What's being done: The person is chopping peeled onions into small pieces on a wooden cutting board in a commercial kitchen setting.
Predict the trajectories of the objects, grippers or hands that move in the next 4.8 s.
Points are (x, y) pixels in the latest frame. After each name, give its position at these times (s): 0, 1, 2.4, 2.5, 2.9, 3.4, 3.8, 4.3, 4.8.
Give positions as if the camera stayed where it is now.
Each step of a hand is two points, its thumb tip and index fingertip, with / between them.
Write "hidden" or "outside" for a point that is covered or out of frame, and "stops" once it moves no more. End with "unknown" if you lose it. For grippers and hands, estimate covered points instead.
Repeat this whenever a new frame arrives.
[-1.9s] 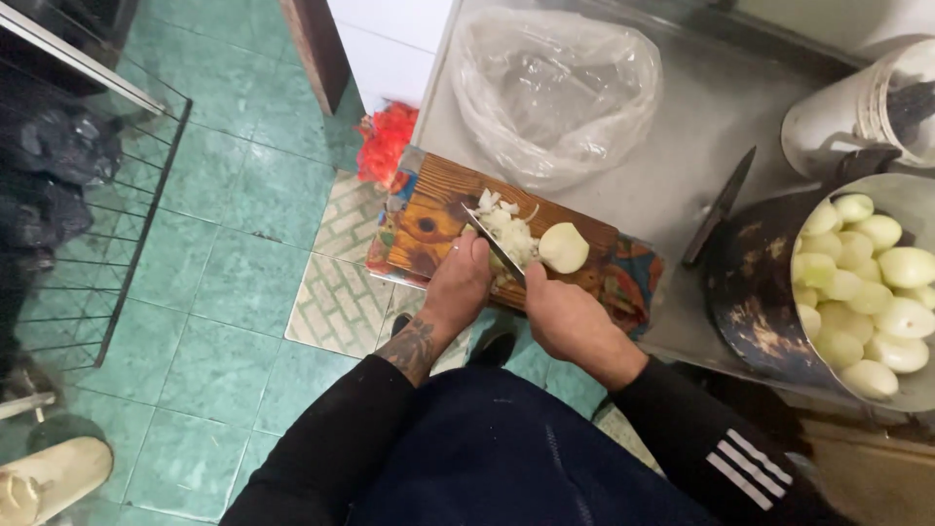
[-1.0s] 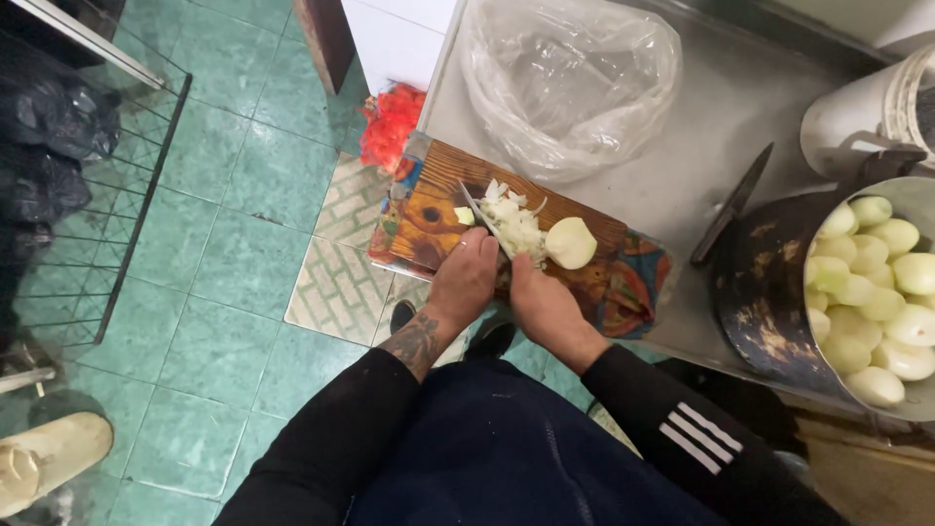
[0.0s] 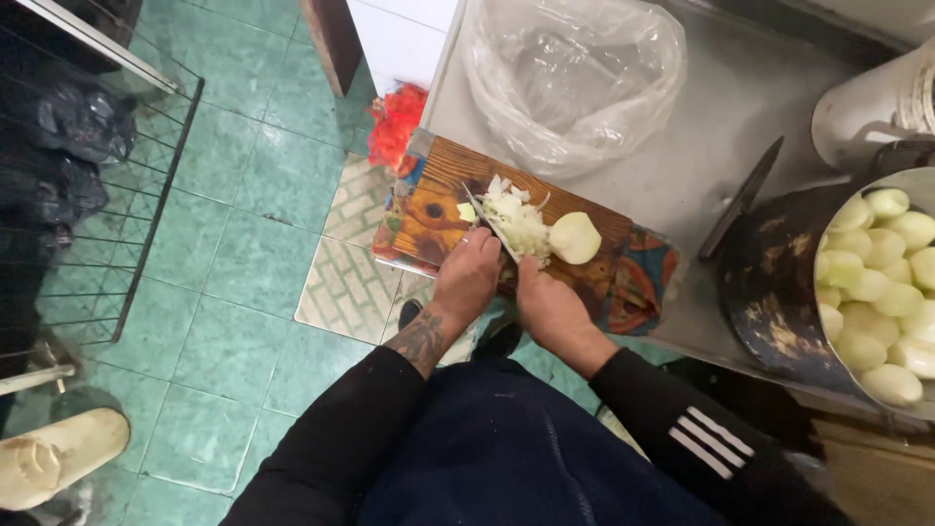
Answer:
left hand: (495, 259)/(495, 252) (486, 248)/(484, 244) (477, 242)/(481, 237) (477, 242)/(479, 239) (474, 241)/(477, 241) (475, 247)/(478, 245) (469, 251)/(473, 248) (468, 256)/(472, 250) (521, 296)/(539, 235)
right hand: (529, 284)/(530, 274) (522, 279)/(529, 265) (528, 279)/(530, 267) (529, 281)/(530, 268) (523, 279)/(524, 266) (519, 272)/(521, 264) (524, 278)/(525, 268) (519, 282)/(521, 277) (561, 289)/(574, 213)

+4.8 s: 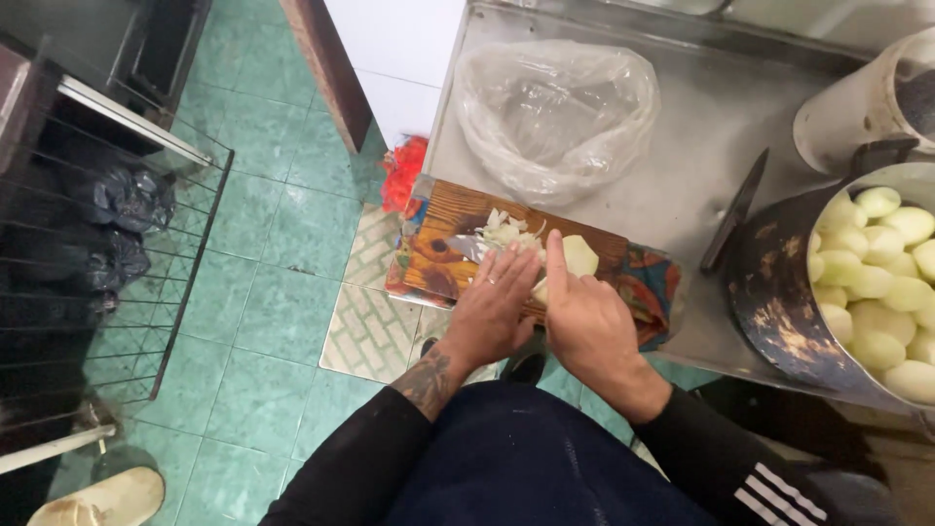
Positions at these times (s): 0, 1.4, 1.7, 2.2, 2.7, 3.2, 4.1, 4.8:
kitchen knife with pale handle: (475, 248) (494, 295) (521, 268) (511, 254) (508, 261) (491, 253) (500, 262) (498, 270)
pile of chopped onion: (510, 235) (532, 246) stops
peeled onion half: (577, 257) (495, 192) (460, 239) (489, 269) (493, 277) (488, 279) (488, 270) (486, 263)
left hand: (523, 316)/(533, 257) (520, 218)/(499, 176) (472, 255)/(448, 214) (490, 289)/(496, 259) (485, 280)/(493, 267) (482, 281)/(489, 272) (477, 288)/(483, 278) (474, 285)/(481, 277)
right hand: (557, 304)/(559, 232) (511, 322)/(520, 296) (535, 316)/(550, 293) (531, 313)/(545, 295) (532, 310)/(543, 292) (520, 311)/(532, 294) (520, 325)/(535, 309) (522, 326)/(534, 308)

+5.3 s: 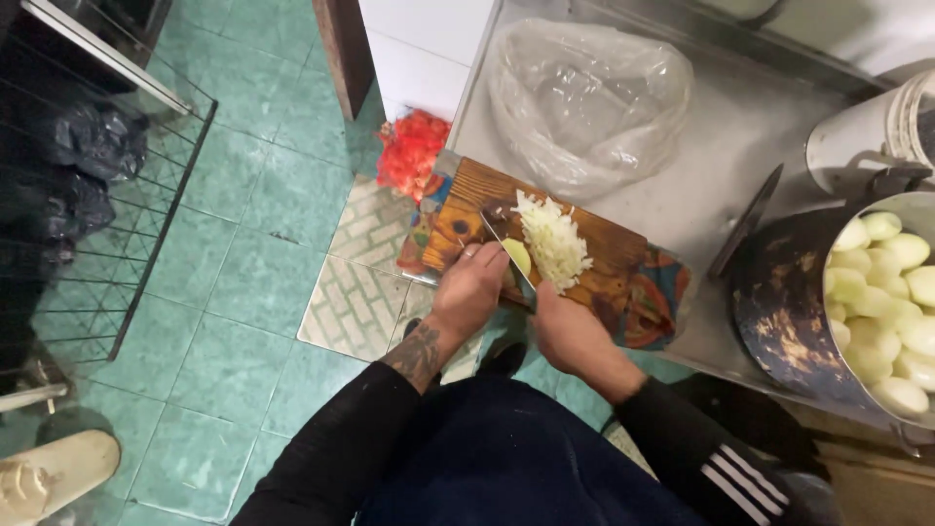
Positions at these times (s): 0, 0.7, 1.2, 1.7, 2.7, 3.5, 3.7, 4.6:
kitchen knife with pale handle: (511, 259) (504, 255) (505, 258) (502, 241) (603, 268) (581, 273) (543, 239) (521, 222)
left hand: (497, 271)/(504, 264) (496, 273)/(505, 262) (493, 274)/(504, 260) (490, 274)/(501, 262) (498, 277)/(528, 265) (510, 265)/(512, 223) (514, 258)/(522, 225) (503, 241)/(509, 231)
right hand: (535, 317)/(550, 302) (525, 318)/(539, 303) (524, 317)/(541, 299) (521, 309)/(538, 292) (599, 333)/(620, 315) (601, 331)/(608, 310) (557, 302)/(571, 289) (529, 284)/(544, 274)

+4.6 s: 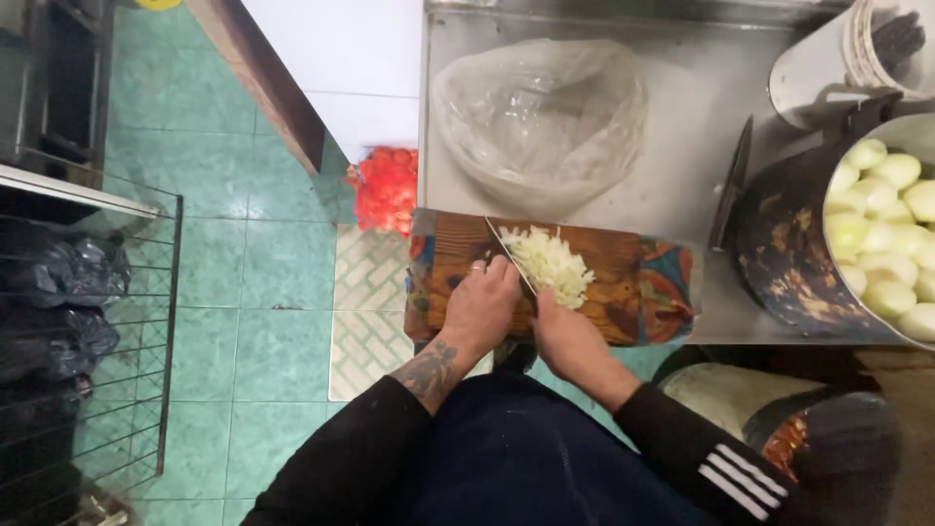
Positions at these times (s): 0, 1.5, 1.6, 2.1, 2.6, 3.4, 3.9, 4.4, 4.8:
kitchen knife with pale handle: (514, 262) (513, 273) (505, 269) (498, 263) (498, 268) (494, 269) (522, 279) (506, 261) (515, 276)
left hand: (503, 290)/(506, 279) (510, 300)/(506, 280) (507, 301)/(505, 280) (508, 305)/(506, 274) (503, 304)/(502, 276) (503, 309)/(500, 280) (513, 306)/(507, 273) stops
right hand: (541, 321)/(551, 306) (547, 332)/(551, 315) (538, 329)/(540, 314) (535, 323)/(537, 312) (535, 330)/(538, 318) (523, 326)/(530, 312) (555, 332)/(566, 314) (542, 318)/(546, 308) (556, 332)/(558, 318)

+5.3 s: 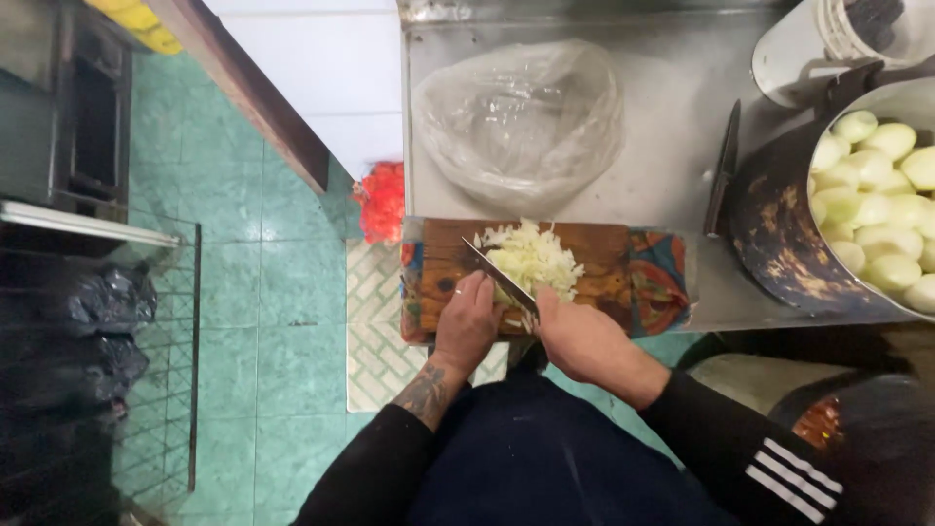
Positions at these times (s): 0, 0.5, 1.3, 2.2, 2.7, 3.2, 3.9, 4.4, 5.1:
kitchen knife with pale handle: (504, 279) (494, 277) (491, 269) (478, 277) (465, 277) (476, 291) (638, 293) (640, 258) (668, 192)
pile of chopped onion: (532, 260) (532, 260) (532, 260) (532, 260) (532, 260) (532, 260) (532, 260) (532, 279) (530, 249)
left hand: (502, 309)/(494, 283) (495, 303)/(494, 287) (497, 305)/(496, 289) (481, 310)/(485, 301) (479, 315)/(480, 306) (477, 317)/(475, 308) (480, 303)/(433, 260) (449, 268)/(427, 266) (414, 263)/(433, 255)
right hand: (538, 332)/(549, 313) (533, 325)/(538, 317) (535, 321)/(538, 308) (527, 326)/(527, 316) (519, 323)/(517, 312) (531, 333)/(530, 310) (662, 355)/(671, 335) (626, 311)/(629, 297) (646, 263)/(650, 242)

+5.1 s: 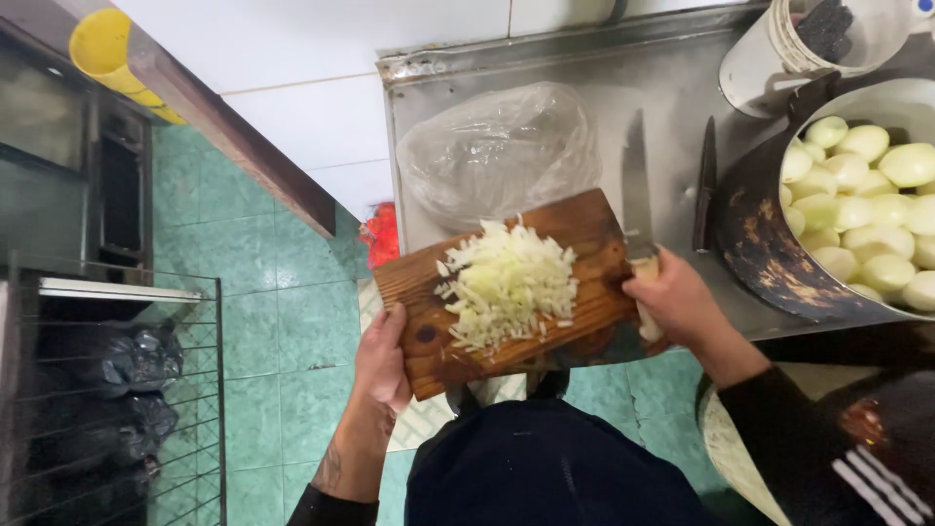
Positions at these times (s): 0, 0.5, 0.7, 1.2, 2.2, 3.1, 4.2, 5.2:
kitchen knife with pale handle: (638, 212) (515, 134) (580, 123) (491, 206) (461, 158) (537, 127) (642, 330) (540, 302)
wooden cutting board: (505, 292) (424, 238) (431, 230) (441, 211) (449, 204) (415, 243) (509, 288) (509, 288)
pile of chopped onion: (507, 282) (425, 223) (430, 217) (440, 198) (503, 143) stops
left hand: (400, 306)/(418, 295) (343, 261)/(347, 244) (353, 253)/(354, 238) (370, 214)/(375, 205) (409, 201)/(405, 193) (329, 305)/(322, 275) (842, 220)/(861, 196) (501, 321)/(486, 284)
right hand: (626, 282)/(629, 261) (558, 171)/(559, 164) (595, 136)/(598, 137) (553, 226)/(560, 225) (506, 191)/(510, 194) (575, 173)/(581, 177) (646, 347)/(647, 327) (571, 349)/(579, 328)

